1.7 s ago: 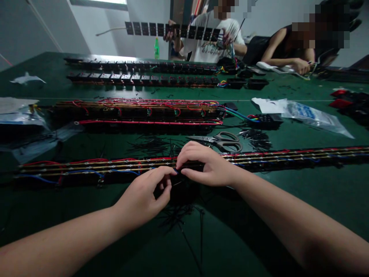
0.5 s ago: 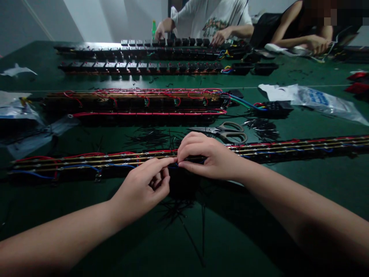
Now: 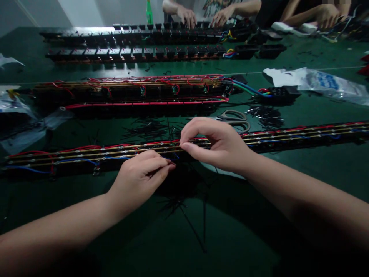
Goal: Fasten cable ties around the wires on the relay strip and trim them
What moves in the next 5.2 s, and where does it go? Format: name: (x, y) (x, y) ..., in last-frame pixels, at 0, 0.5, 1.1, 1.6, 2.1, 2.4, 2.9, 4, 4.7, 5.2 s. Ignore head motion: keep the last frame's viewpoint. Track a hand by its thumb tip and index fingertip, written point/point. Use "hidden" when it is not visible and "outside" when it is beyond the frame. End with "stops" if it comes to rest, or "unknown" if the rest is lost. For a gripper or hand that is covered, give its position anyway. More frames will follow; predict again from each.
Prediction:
black cable tie: (176, 154) (175, 152) (180, 149) (179, 138) (176, 147) (176, 143) (180, 134) (177, 146) (176, 148) (176, 151)
left hand: (169, 164)/(171, 171) (168, 161)/(170, 168) (170, 169)/(177, 169) (169, 175)/(177, 172) (166, 161)/(166, 165) (168, 164)/(169, 161) (162, 158)/(168, 149) (160, 159)/(169, 160) (167, 163)/(174, 162) (169, 160)/(174, 159)
right hand: (180, 145)/(183, 149) (178, 145)/(181, 144) (186, 128)/(191, 128) (183, 133)/(183, 131) (177, 145)/(174, 144) (181, 134)/(182, 133) (187, 123)/(187, 123) (181, 136)/(177, 137) (182, 137)/(177, 139) (180, 144)/(174, 145)

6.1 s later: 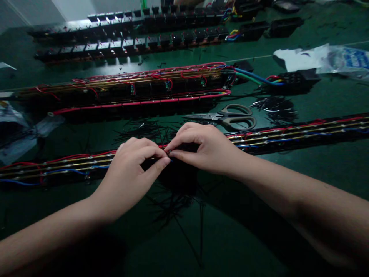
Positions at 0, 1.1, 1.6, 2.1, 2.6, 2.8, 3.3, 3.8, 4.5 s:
left hand: (169, 158)/(166, 162) (166, 157)/(165, 159) (166, 157)/(167, 155) (166, 159)/(165, 162) (164, 160)/(167, 161) (164, 160)/(166, 160) (163, 160)/(166, 159) (163, 166)/(166, 168) (167, 172)/(169, 173)
right hand: (173, 152)/(165, 152) (173, 154)/(169, 153) (173, 154)/(171, 154) (172, 155)/(171, 155) (170, 154)/(173, 153) (170, 154)/(174, 153) (169, 158)/(174, 157) (175, 161)/(167, 159) (171, 161)/(161, 153)

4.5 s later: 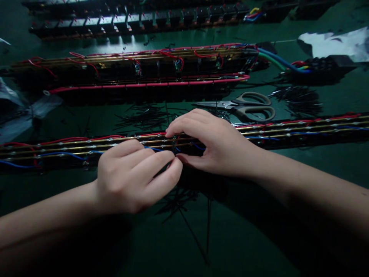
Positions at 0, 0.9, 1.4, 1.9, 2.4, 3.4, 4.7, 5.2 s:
left hand: (174, 162)/(177, 162) (179, 175)/(178, 172) (176, 166)/(176, 167) (176, 173)/(181, 171) (177, 170)/(180, 169) (180, 171)/(177, 171) (173, 168)/(176, 175) (172, 166)/(174, 176)
right hand: (179, 150)/(168, 140) (179, 148)/(171, 141) (181, 150)/(173, 145) (183, 149)/(175, 147) stops

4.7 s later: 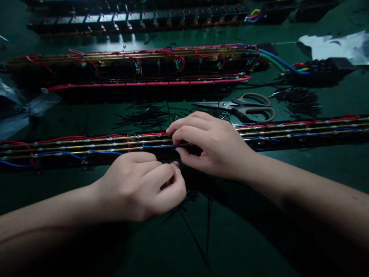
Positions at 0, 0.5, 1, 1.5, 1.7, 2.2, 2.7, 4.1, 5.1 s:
black cable tie: hidden hidden hidden hidden hidden hidden hidden (184, 158) (168, 149)
left hand: (174, 168)/(177, 175) (172, 166)/(174, 177) (172, 167)/(174, 178) (171, 167)/(171, 176) (174, 170)/(170, 177) (175, 184)/(174, 185) (174, 179)/(169, 184) (176, 161)/(171, 171) (146, 155)/(150, 152)
right hand: (182, 145)/(176, 147) (183, 145)/(177, 148) (183, 145)/(177, 148) (188, 133)/(178, 147) (191, 127)/(178, 141) (188, 130)/(176, 143) (188, 131)/(178, 144) (190, 162)/(191, 153) (187, 153)/(190, 150)

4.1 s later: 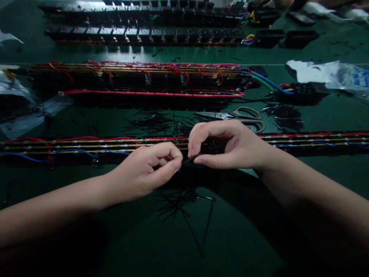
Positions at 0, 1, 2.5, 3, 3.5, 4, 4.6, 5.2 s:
black cable tie: (188, 160) (174, 152) (144, 132) (143, 135) (141, 141) stops
left hand: (181, 162)/(176, 171) (155, 157)/(157, 154) (139, 135)/(137, 143) (138, 135)/(138, 143) (139, 131)/(141, 138) (142, 132)/(139, 146) (142, 130)/(132, 143) (143, 129)/(131, 141)
right hand: (194, 164)/(194, 157) (190, 156)/(193, 154) (151, 128)/(147, 127) (148, 134)/(146, 134) (146, 145)/(141, 149) (148, 147)/(140, 152) stops

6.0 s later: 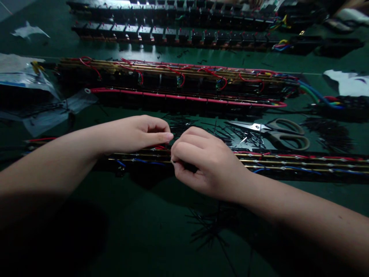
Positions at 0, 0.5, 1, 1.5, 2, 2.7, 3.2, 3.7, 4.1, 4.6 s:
left hand: (175, 139)/(166, 147) (171, 146)/(171, 140) (169, 147)/(167, 141) (168, 147)/(165, 146) (170, 147)/(170, 149) (172, 148)/(169, 151) (173, 148)/(170, 149) (172, 146)/(170, 149) (175, 150)/(176, 150) (175, 149)/(176, 151)
right hand: (179, 157)/(177, 169) (177, 157)/(174, 166) (175, 156)/(171, 161) (180, 149)/(176, 152) (180, 149)/(178, 150) stops

